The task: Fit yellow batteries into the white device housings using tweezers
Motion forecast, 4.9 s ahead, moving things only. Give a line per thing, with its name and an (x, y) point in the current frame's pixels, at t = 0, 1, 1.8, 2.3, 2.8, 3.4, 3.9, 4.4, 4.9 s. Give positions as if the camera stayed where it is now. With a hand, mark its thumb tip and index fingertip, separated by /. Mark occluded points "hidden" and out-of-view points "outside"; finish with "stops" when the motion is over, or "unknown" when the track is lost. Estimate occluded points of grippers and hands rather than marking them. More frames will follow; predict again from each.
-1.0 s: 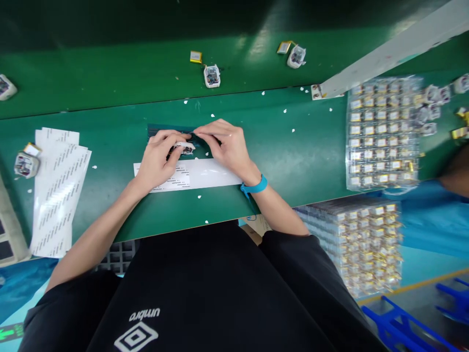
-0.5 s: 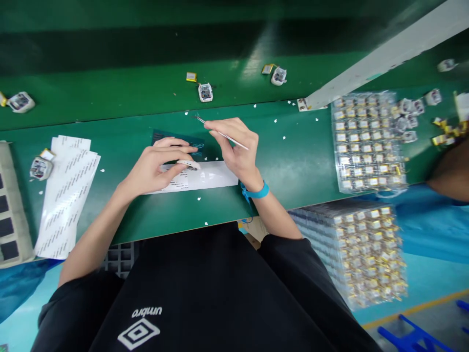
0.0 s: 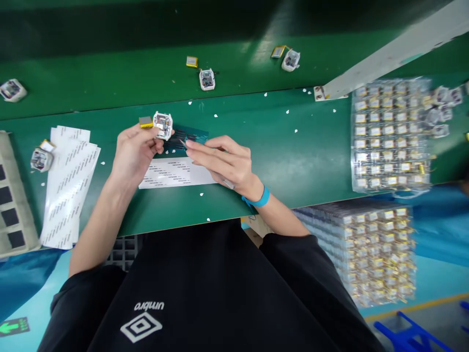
metal tweezers: (196, 150) (195, 160) (211, 166) (222, 155) (225, 141) (221, 158) (211, 174) (211, 165) (208, 166)
white housing with yellow battery: (163, 125) (172, 140) (170, 137) (124, 75) (108, 72) stops
white housing with yellow battery: (207, 79) (207, 79) (207, 79) (207, 79) (181, 84) (198, 151) (184, 153) (184, 160) (183, 158)
left hand: (160, 127)/(162, 128) (179, 140)/(163, 151) (178, 135)/(163, 140) (154, 74)/(129, 82) (191, 78)/(178, 69) (205, 148)/(199, 145) (188, 151)/(196, 142) (189, 157)/(194, 154) (190, 155)/(193, 152)
right hand: (198, 158)/(185, 152) (191, 167)/(180, 164) (196, 163)/(182, 153) (209, 151)/(196, 139) (219, 137)/(208, 135) (204, 150)/(204, 149) (195, 156)/(193, 150) (199, 151)/(194, 150) (208, 148)/(197, 143)

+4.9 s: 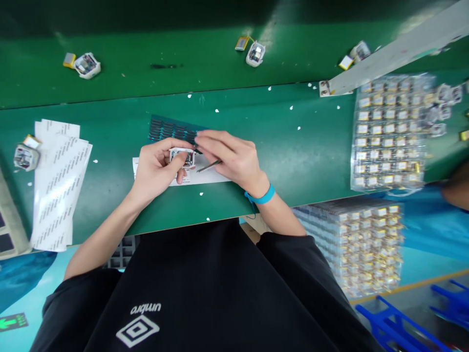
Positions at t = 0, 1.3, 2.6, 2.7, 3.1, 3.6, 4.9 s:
metal tweezers: (209, 165) (222, 146) (214, 137) (217, 136) (225, 137) (227, 134) (222, 129)
white housing with yellow battery: (182, 158) (172, 175) (172, 176) (172, 175) (195, 170) (195, 165) (187, 147)
left hand: (189, 154)/(192, 151) (174, 174)/(172, 173) (177, 176)/(176, 175) (179, 172)/(179, 168) (202, 179)/(200, 157) (205, 174)/(197, 153) (185, 143)/(186, 143)
right hand: (209, 147)/(197, 141) (214, 141)/(208, 163) (206, 130)/(201, 148) (210, 130)/(203, 145) (215, 134)/(210, 150) (215, 131)/(211, 147) (212, 126)/(207, 139)

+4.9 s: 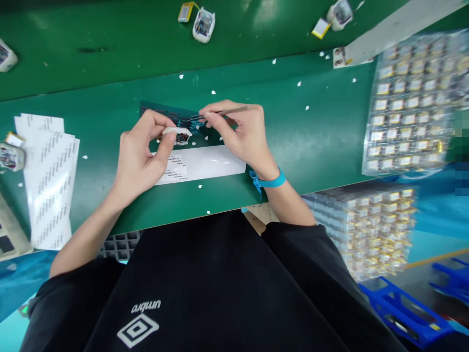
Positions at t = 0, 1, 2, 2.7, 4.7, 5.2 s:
metal tweezers: (218, 113) (216, 124) (177, 149) (175, 147) (225, 133) (222, 134)
white housing with yellow battery: (177, 136) (139, 105) (153, 125) (156, 122) (2, 30) (2, 30)
left hand: (177, 132)/(179, 132) (138, 103)/(142, 107) (164, 129)/(147, 135) (167, 123)/(149, 130) unknown
right hand: (206, 111)/(203, 126) (186, 143)/(180, 115) (185, 163)/(175, 157) (187, 166)/(175, 156) (207, 129)/(204, 122) (205, 131)/(197, 125)

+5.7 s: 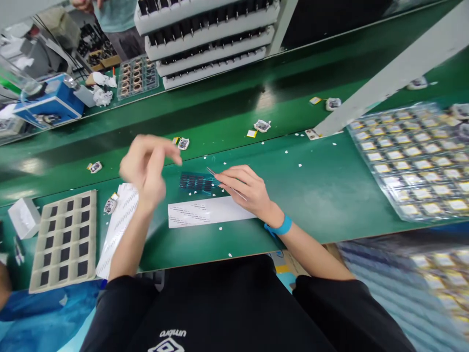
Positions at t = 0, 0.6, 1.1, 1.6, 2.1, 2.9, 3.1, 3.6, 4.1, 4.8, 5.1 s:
metal tweezers: (227, 185) (229, 187) (231, 190) (224, 198) (223, 192) (225, 194) (223, 202) (218, 208) (226, 186) (223, 192) (220, 193)
white housing with yellow battery: (183, 144) (172, 154) (190, 170) (205, 193) (206, 196) (206, 197) (206, 198) (209, 200) (209, 204) (198, 216) (198, 216)
left hand: (171, 142)/(174, 134) (175, 153)/(177, 151) (189, 166)/(181, 166) (208, 191)/(211, 185) (208, 193)/(211, 190) (212, 193)/(209, 191) (213, 195)/(206, 193) (211, 198)/(206, 198) (211, 203)/(207, 203) (200, 215)/(201, 213) (200, 215)/(200, 213)
right hand: (220, 185)/(215, 179) (228, 184)/(218, 183) (222, 185)/(218, 178) (216, 192)/(211, 190) (214, 190)/(212, 187) (222, 187)/(211, 181) (221, 191)/(213, 189) (222, 197)/(211, 192) (208, 198)/(211, 200) (211, 193)/(216, 207) (208, 198)/(214, 208)

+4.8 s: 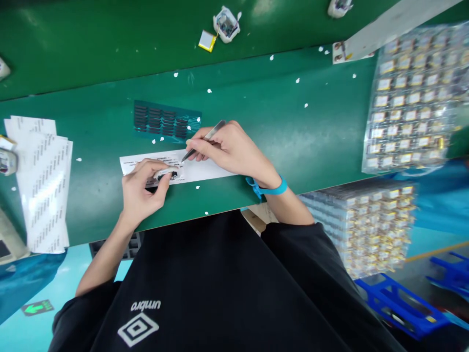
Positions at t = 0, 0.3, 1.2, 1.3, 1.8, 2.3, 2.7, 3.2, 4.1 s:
metal tweezers: (204, 141) (199, 141) (215, 123) (217, 120) (225, 117) (248, 102) (232, 113) (199, 146) (208, 137)
white housing with yellow battery: (167, 174) (166, 174) (184, 164) (182, 168) (183, 172) (91, 92) (76, 99) (165, 186) (179, 180)
left hand: (169, 174)/(170, 170) (169, 173)/(169, 170) (193, 173)/(192, 153) (192, 171)/(192, 156) (199, 163)/(195, 165) (80, 70)/(84, 77) (64, 51)/(73, 81) (180, 182)/(180, 170) (190, 190)/(189, 161)
right hand: (186, 142)/(193, 162) (181, 150)/(189, 163) (198, 118)/(199, 138) (205, 112)/(201, 137) (218, 112)/(198, 132) (247, 90)/(218, 106) (222, 110)/(202, 126) (184, 154)/(189, 165) (193, 142)/(192, 157)

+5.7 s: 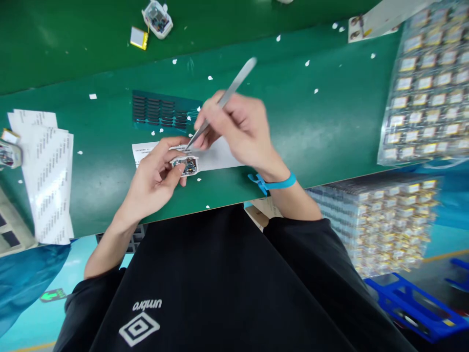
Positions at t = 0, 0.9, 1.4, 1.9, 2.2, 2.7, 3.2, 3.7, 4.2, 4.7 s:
metal tweezers: (221, 103) (216, 104) (227, 93) (175, 134) (172, 138) (178, 146) (196, 149) (199, 137) (212, 115) (208, 149)
white housing with yellow battery: (185, 165) (178, 131) (176, 154) (127, 107) (138, 119) (145, 122) (144, 119) (46, 45) (15, 31) (15, 31)
white housing with yellow battery: (158, 20) (158, 20) (158, 20) (158, 20) (158, 20) (158, 20) (158, 20) (158, 20) (145, 77) (168, 130)
left hand: (187, 164)/(191, 144) (181, 131)/(180, 133) (177, 140)/(184, 139) (136, 103)/(131, 116) (147, 117)/(132, 132) (157, 121)/(147, 129) (160, 120)/(152, 111) (71, 49)/(54, 23) (164, 72)/(138, 54) (182, 126)/(182, 111)
right hand: (203, 105)/(200, 130) (199, 108)/(194, 119) (220, 100)/(201, 77) (183, 150)/(167, 140) (182, 153)/(165, 149) (182, 156)/(165, 151) (185, 150)/(162, 139) (192, 137)/(171, 122) (209, 113)/(190, 110) (189, 134)/(179, 121)

